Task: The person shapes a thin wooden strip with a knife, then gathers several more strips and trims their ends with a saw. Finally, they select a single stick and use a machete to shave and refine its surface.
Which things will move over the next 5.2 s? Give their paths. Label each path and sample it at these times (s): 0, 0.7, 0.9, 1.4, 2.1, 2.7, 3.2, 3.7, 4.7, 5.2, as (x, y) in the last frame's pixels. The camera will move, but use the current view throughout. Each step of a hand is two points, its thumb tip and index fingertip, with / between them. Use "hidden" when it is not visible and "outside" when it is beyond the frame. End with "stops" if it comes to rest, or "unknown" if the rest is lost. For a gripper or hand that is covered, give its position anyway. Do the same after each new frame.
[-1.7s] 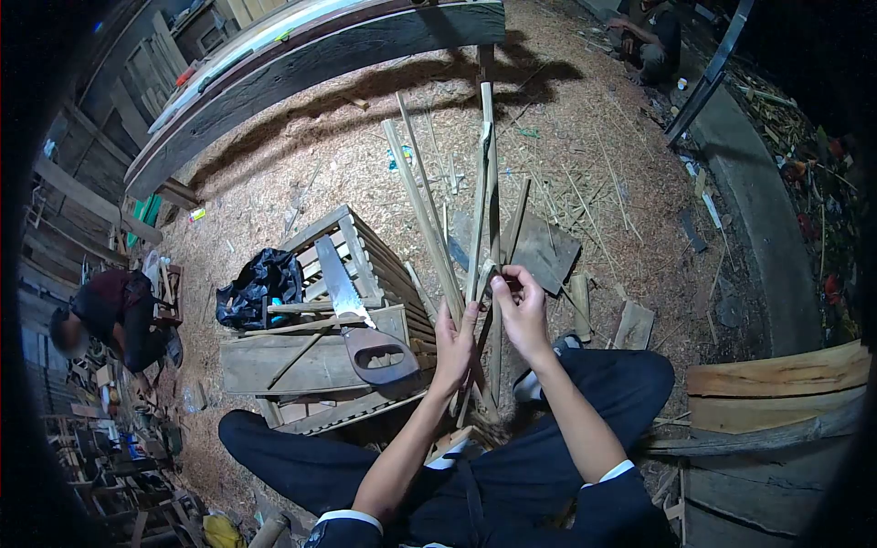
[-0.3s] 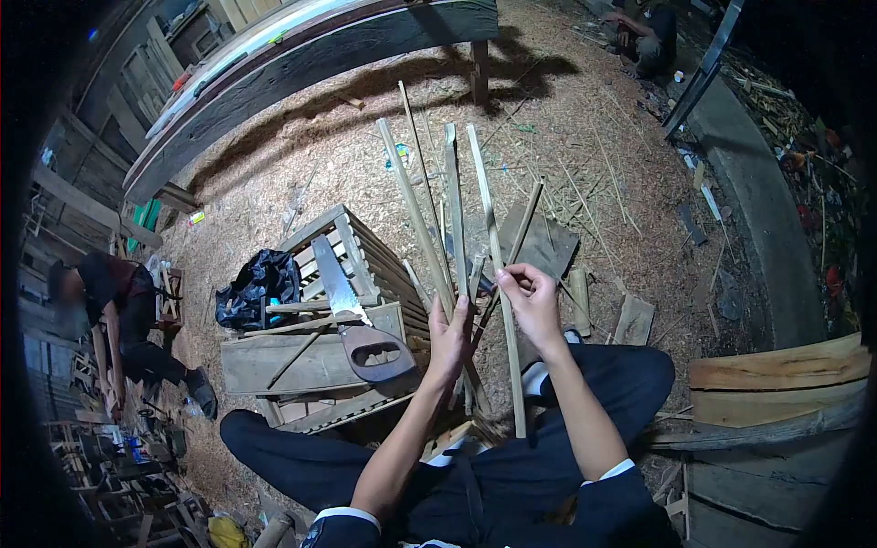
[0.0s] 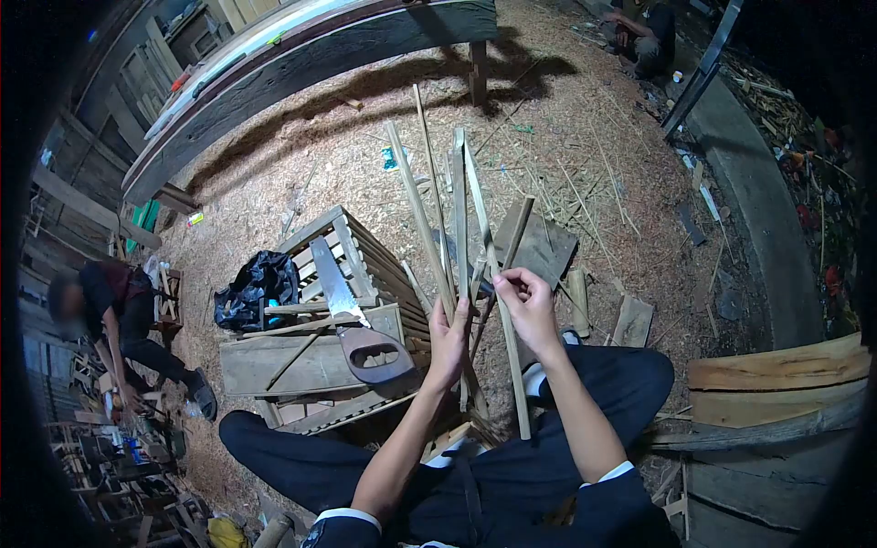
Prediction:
thick bamboo stick: (496, 274) (496, 245) (501, 231) (477, 221) (495, 227) (527, 225) (519, 239) (502, 235) (530, 243) (469, 301)
bunch of thin bamboo strips: (449, 269) (445, 267) (446, 266) (448, 273) (453, 273) (453, 278) (467, 281) (458, 283) stops
left hand: (464, 292)/(465, 286) (461, 295)/(459, 283) (460, 297)/(461, 287) (464, 297)/(467, 290) (466, 302)/(475, 295) (465, 295)/(477, 299) (474, 304)/(480, 311) (477, 305)/(483, 290) (469, 351)/(473, 347) (454, 304)/(452, 271)
right hand: (496, 275)/(497, 279) (506, 272)/(507, 270) (504, 271)/(507, 266) (480, 286)/(490, 270) (495, 271)/(503, 264) (524, 258)/(526, 258) (521, 265)/(520, 261) (500, 271)/(499, 253) (517, 269)/(517, 250) (471, 324)/(468, 308)

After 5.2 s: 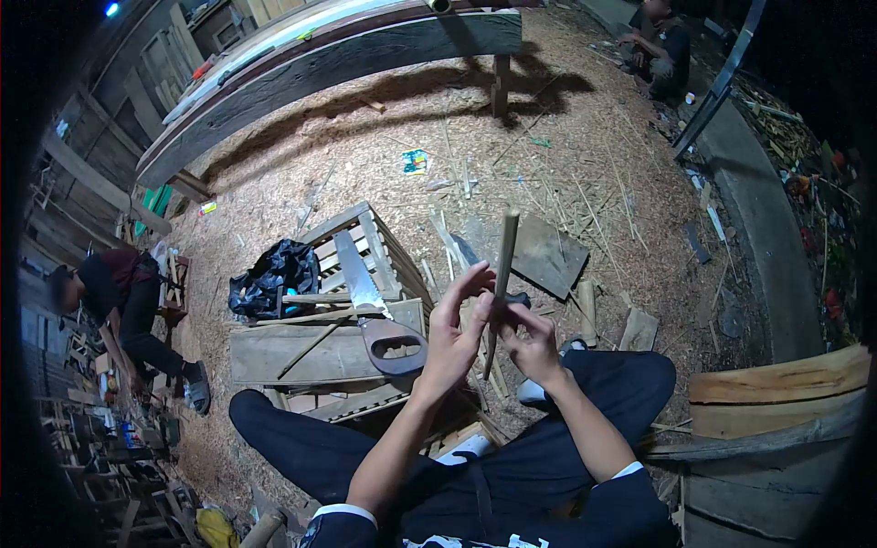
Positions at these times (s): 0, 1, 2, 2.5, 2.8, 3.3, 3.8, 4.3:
machete with black handle: (473, 256) (473, 256) (473, 256) (473, 256) (473, 256) (473, 256) (495, 251) (479, 263)
thick bamboo stick: (499, 295) (501, 318) (505, 328) (502, 323) (501, 325) (477, 311) (480, 253) (465, 251)
left hand: (488, 294)/(486, 265) (498, 330)/(499, 306) (497, 337)/(496, 320) (496, 334)/(494, 315) (494, 334)/(492, 314) (477, 316)/(473, 287) (481, 251)/(471, 234) (472, 257)/(467, 256)
right hand: (497, 318)/(495, 303) (502, 331)/(513, 311) (503, 330)/(511, 312) (503, 328)/(510, 307) (502, 329)/(506, 311) (516, 295)/(517, 280) (511, 278)/(515, 267) (492, 310)/(498, 297)

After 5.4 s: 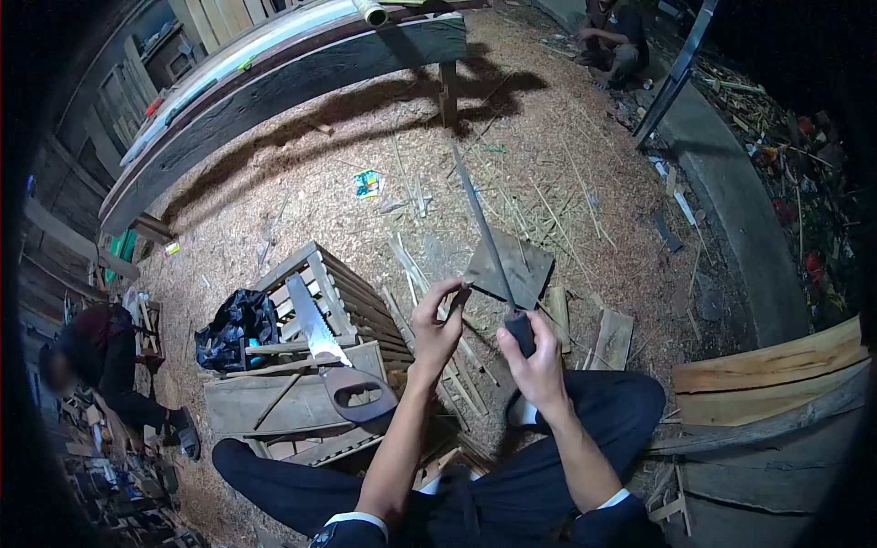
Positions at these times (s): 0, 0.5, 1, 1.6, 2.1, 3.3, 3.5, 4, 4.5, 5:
machete with black handle: (491, 247) (475, 253) (462, 251) (460, 255) (463, 256) stops
right hand: (500, 327)/(511, 318) (485, 334)/(496, 323) (475, 337)/(485, 328) (475, 341)/(486, 335) (478, 341)/(488, 338) stops

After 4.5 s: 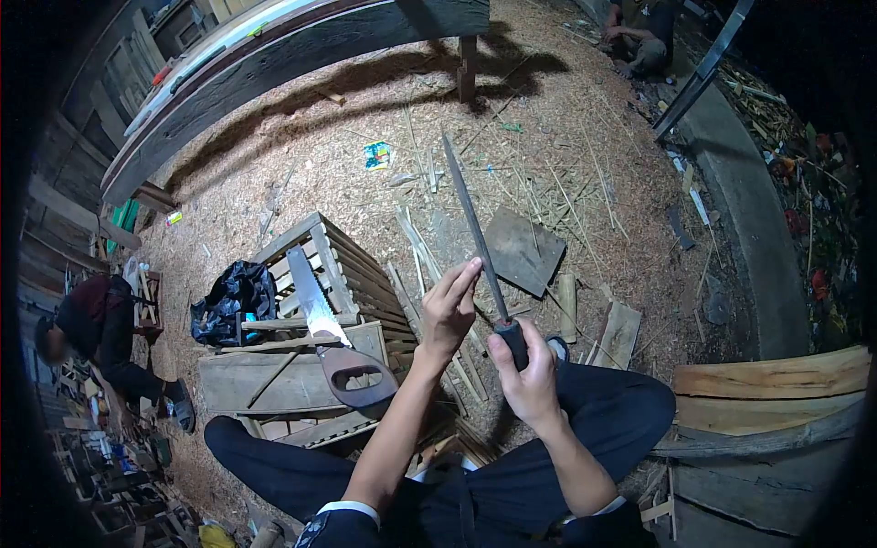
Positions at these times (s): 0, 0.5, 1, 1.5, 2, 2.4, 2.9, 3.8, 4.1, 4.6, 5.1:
machete with black handle: (480, 244) (484, 243) (485, 244) (488, 244) (488, 243) (490, 240) (491, 239) (491, 238) (500, 232) (502, 224) (501, 232)
thick bamboo stick: (478, 275) (478, 269) (480, 276) (483, 276) (481, 275) (480, 272) (484, 274) (485, 264) stops
left hand: (472, 277)/(478, 255) (475, 278)/(462, 244) (477, 273)/(481, 249) (480, 273)/(485, 251) (478, 274)/(482, 252) (477, 272)/(462, 247) (483, 279)/(480, 250) (474, 282)/(479, 249) (480, 282)/(484, 248) (479, 273)/(487, 239) (478, 275)/(485, 238)
right hand: (492, 333)/(502, 328) (494, 328)/(503, 330) (496, 328)/(505, 329) (497, 329)/(506, 326) (492, 332)/(502, 326) (498, 327)/(500, 333) (494, 325)/(504, 326) (497, 318)/(509, 312) (502, 316)/(517, 311) (505, 299)/(516, 303) (505, 307)/(516, 308)

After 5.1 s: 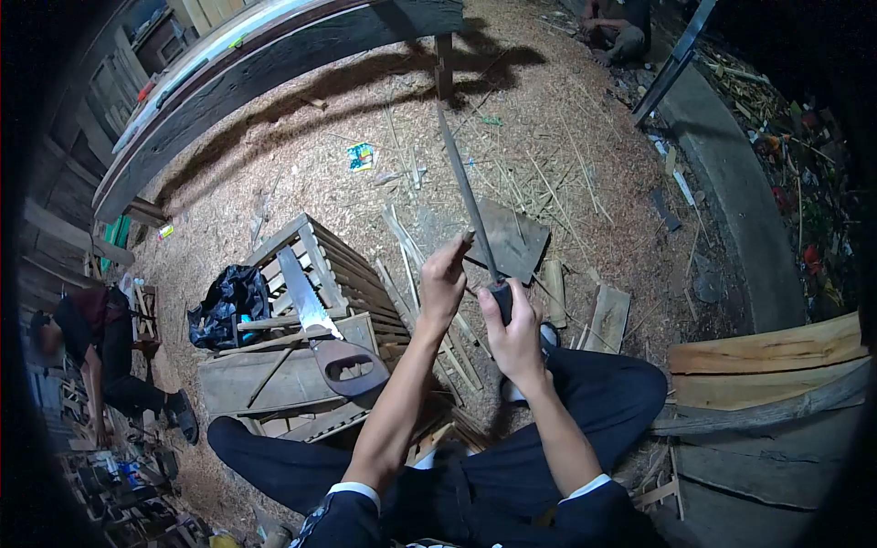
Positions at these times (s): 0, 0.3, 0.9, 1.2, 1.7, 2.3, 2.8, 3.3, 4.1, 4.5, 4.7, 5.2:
machete with black handle: (474, 216) (470, 222) (474, 212) (462, 216) (467, 210) (462, 222) (460, 224) (454, 241) (463, 260) (454, 260) (454, 258) (458, 243)
thick bamboo stick: (466, 244) (465, 246) (466, 241) (459, 247) (463, 238) (463, 246) (463, 234) (459, 245) (465, 230) (444, 224) (444, 222) (431, 248)
left hand: (459, 261)/(463, 225) (461, 262)/(464, 231) (458, 255)/(461, 228) (459, 244)/(454, 220) (463, 229)/(458, 212) (462, 235)/(460, 221) (461, 226)/(457, 213) (455, 238)/(453, 219) (457, 231)/(461, 210) (434, 222)/(436, 203) (438, 214)/(438, 199) (432, 238)/(421, 222)
right hand: (482, 286)/(495, 289) (477, 288)/(491, 286) (481, 274)/(490, 279) (470, 280)/(486, 279) (469, 276)/(485, 270) (470, 290)/(487, 271) (471, 288)/(479, 279) (458, 300)/(469, 300) (464, 299)/(468, 300) (461, 294)/(462, 294) (462, 289)/(463, 290) (459, 287)/(464, 292)

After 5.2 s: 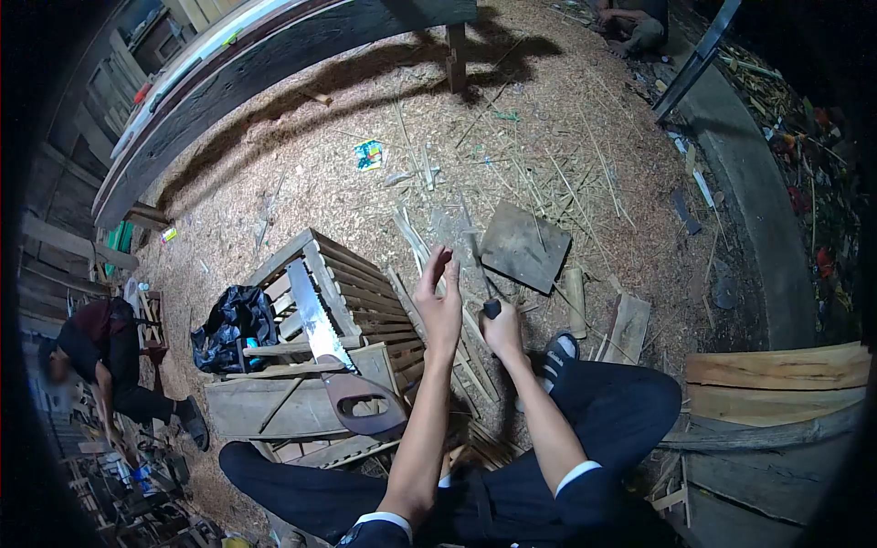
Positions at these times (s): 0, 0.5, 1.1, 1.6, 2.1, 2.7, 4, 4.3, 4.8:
machete with black handle: (478, 258) (482, 270) (477, 272) (478, 283) (478, 285) (479, 290) (475, 287) (476, 248) (539, 238)
thick bamboo stick: (452, 271) (479, 237) (467, 241) (469, 264) (466, 246) (467, 254) (457, 252) (423, 260) (495, 325)
left hand: (453, 261)/(441, 241) (470, 262)/(453, 238) (463, 255)/(451, 232) (457, 254)/(449, 234) (470, 238)/(469, 223) (467, 240)/(477, 236) (453, 236)/(461, 230) (422, 259)/(439, 247) (486, 348)/(493, 332)
right hand: (479, 306)/(485, 311) (483, 308)/(488, 312) (478, 308)/(481, 310) (481, 317)/(484, 319) (484, 318)/(487, 317) (491, 320)/(494, 316) (482, 319)/(489, 321) (481, 301)/(485, 305) (541, 335)/(557, 320)

